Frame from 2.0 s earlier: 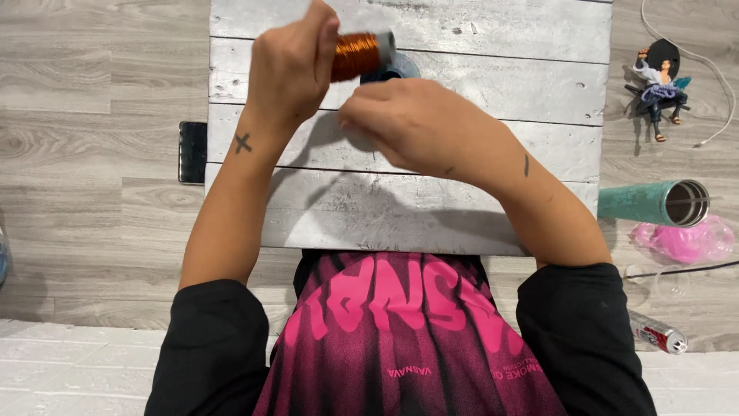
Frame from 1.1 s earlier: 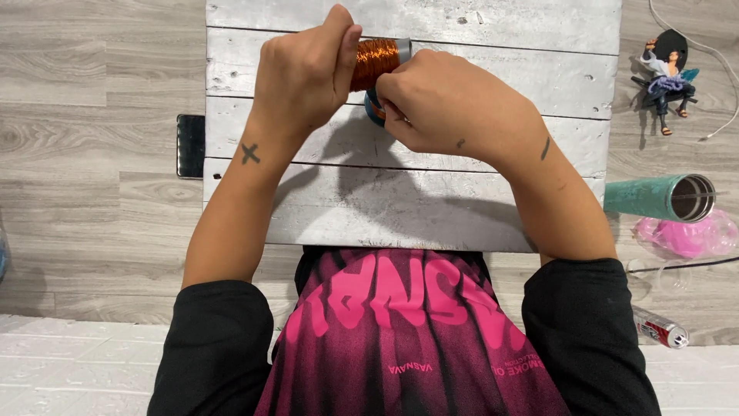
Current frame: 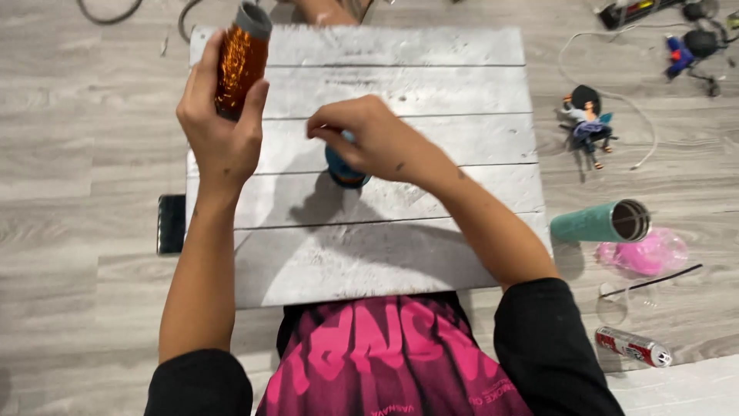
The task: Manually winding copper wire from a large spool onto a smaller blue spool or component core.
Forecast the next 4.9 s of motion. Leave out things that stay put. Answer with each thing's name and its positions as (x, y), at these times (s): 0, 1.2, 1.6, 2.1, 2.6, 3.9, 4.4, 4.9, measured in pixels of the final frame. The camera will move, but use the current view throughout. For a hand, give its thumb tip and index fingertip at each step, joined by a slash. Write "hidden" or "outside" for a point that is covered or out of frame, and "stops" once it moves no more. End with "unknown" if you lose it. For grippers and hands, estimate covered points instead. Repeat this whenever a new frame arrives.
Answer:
gray tube wound with copper wire: (241, 67) (299, 137) (265, 104) (279, 101) (301, 148) (306, 172) (249, 122) (284, 118)
left hand: (262, 81)/(226, 28) (312, 169)/(296, 112) (278, 126)/(258, 66) (296, 113)/(274, 76) (312, 169)/(305, 119) (329, 199)/(319, 141) (279, 144)/(257, 83) (298, 125)/(287, 92)
right hand: (320, 136)/(312, 135) (329, 94)/(315, 96) (316, 122)/(303, 112) (305, 167)/(304, 170) (318, 100)/(294, 110) (325, 105)/(309, 105) (321, 137)/(318, 140) (310, 153)/(315, 159)

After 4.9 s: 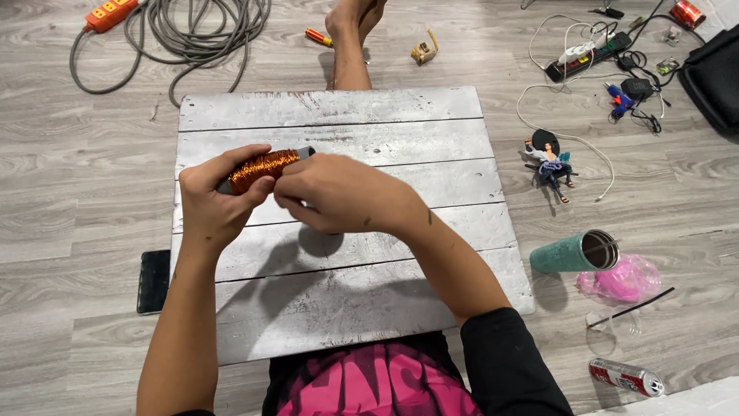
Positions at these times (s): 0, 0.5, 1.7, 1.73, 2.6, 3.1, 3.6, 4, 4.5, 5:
gray tube wound with copper wire: (263, 170) (272, 189) (258, 186) (249, 177) (241, 160) (330, 207) (326, 198) (331, 200) (333, 214) (329, 232)
left hand: (276, 175)/(266, 149) (290, 205)/(273, 166) (276, 210)/(258, 159) (269, 195)/(247, 150) (227, 168)/(241, 149) (340, 215)/(331, 193) (333, 210)/(332, 177) (342, 211)/(332, 183) (340, 225)/(337, 198) (335, 249)/(337, 216)
right hand: (287, 197)/(291, 202) (292, 153)/(286, 164) (294, 164)/(269, 163) (296, 167)/(265, 163) (290, 203)/(281, 204) (367, 208)/(357, 214) (345, 224)/(343, 225) (355, 222)/(350, 226) (353, 228)/(351, 230) (340, 264)/(340, 215)

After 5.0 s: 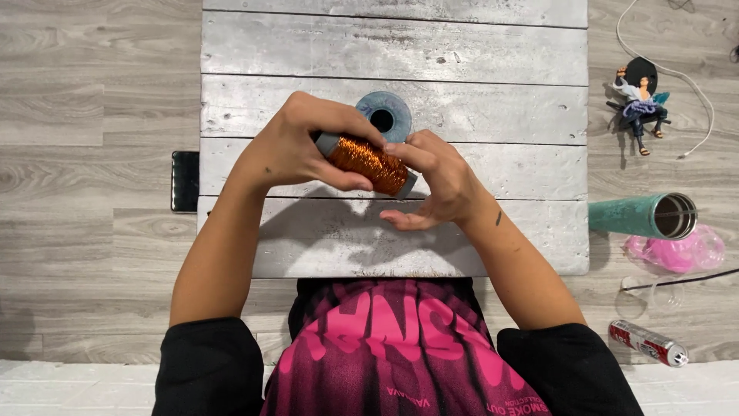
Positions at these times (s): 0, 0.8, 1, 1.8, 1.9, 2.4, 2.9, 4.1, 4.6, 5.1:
gray tube wound with copper wire: (367, 164) (403, 149) (411, 142) (399, 137) (369, 132) (306, 7) hidden (254, 91) (264, 73) (290, 152)
left hand: (372, 187)/(381, 144) (180, 186)/(165, 170) (214, 204)/(194, 194) (289, 165)/(284, 95) (317, 155)/(324, 97) (307, 23)/(292, 13) outside (267, 140)/(239, 42) (277, 103)/(259, 17) (299, 176)/(314, 109)
right hand: (376, 204)/(384, 144) (397, 183)/(421, 125) (408, 174)/(431, 118) (398, 164)/(416, 104) (384, 154)/(397, 92) (336, 51)/outside (292, 94)/(289, 101) (295, 116)/(281, 97) (318, 195)/(305, 188) (350, 167)/(334, 170)

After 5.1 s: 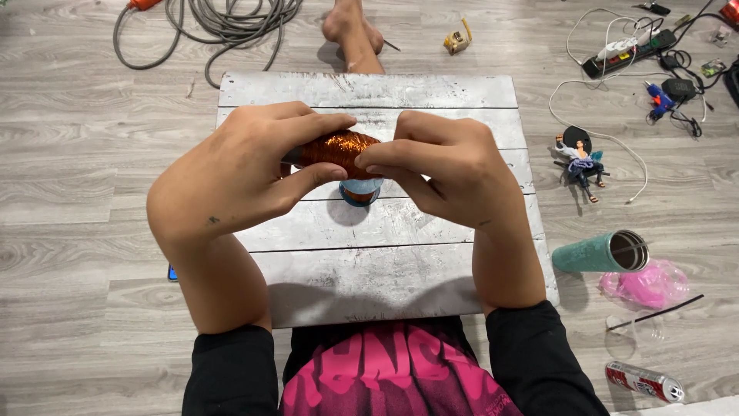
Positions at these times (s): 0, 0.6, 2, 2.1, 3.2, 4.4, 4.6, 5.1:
gray tube wound with copper wire: (335, 154) (357, 167) (349, 173) (336, 135) (351, 65) (337, 179) (328, 177) (308, 170)
left hand: (340, 171)/(353, 125) (329, 197)/(362, 105) (330, 203)/(345, 134) (331, 181)/(325, 100) (336, 82)/(365, 23) (339, 208)/(344, 148) (332, 205)/(330, 143) (304, 190)/(307, 142)
right hand: (374, 165)/(366, 161) (376, 139)/(374, 138) (352, 117)/(354, 107) (342, 133)/(333, 116) (398, 127)/(407, 126) (353, 104)/(369, 106) (349, 110)/(362, 109) (342, 129)/(350, 126)

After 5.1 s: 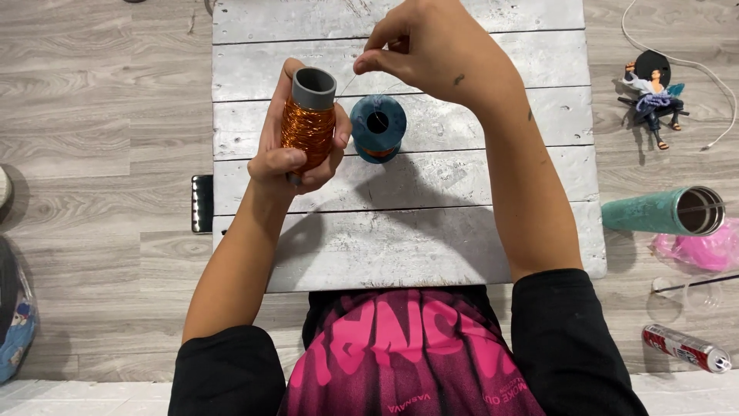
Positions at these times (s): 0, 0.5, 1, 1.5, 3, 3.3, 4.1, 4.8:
gray tube wound with copper wire: (308, 129) (313, 139) (285, 143) (277, 129) (340, 123) (263, 65) (248, 77) (228, 75)
left hand: (305, 156)/(305, 91) (298, 147)/(324, 108) (273, 156)/(300, 113) (264, 144)/(291, 96) (351, 138)/(362, 83) (285, 70)/(258, 8) (216, 55)/(250, 28) (246, 61)/(232, 43)
right hand: (356, 63)/(367, 56) (349, 64)/(360, 62) (351, 48)/(352, 53) (365, 24)/(364, 30) outside/(461, 30) outside/(451, 17) (412, 102)/(405, 108) (427, 144)/(400, 57)

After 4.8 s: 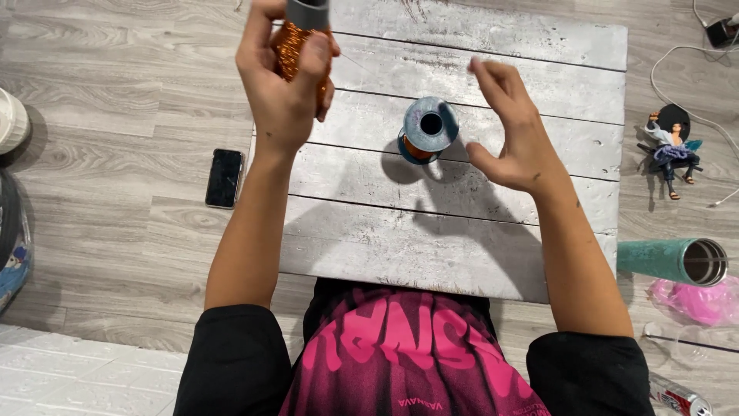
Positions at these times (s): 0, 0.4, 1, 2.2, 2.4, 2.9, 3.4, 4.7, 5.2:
gray tube wound with copper wire: (300, 49) (346, 74) (364, 125) (356, 79) (336, 78) (387, 146) (388, 101) (346, 99) (335, 92)
left hand: (323, 38)/(311, 17) (379, 76)/(360, 38) (359, 130)/(372, 108) (347, 59)/(362, 42) (301, 51)/(356, 27) (392, 171)/(393, 142) (415, 101)/(423, 73) (320, 68)/(371, 58) (305, 56)/(350, 58)
right hand: (472, 151)/(465, 61) (389, 85)/(399, 105) (421, 63)/(452, 109) (404, 97)/(413, 110) (395, 108)/(412, 130) (420, 99)/(425, 98) (417, 74)/(418, 75) (395, 96)/(400, 98) (390, 93)/(378, 86)

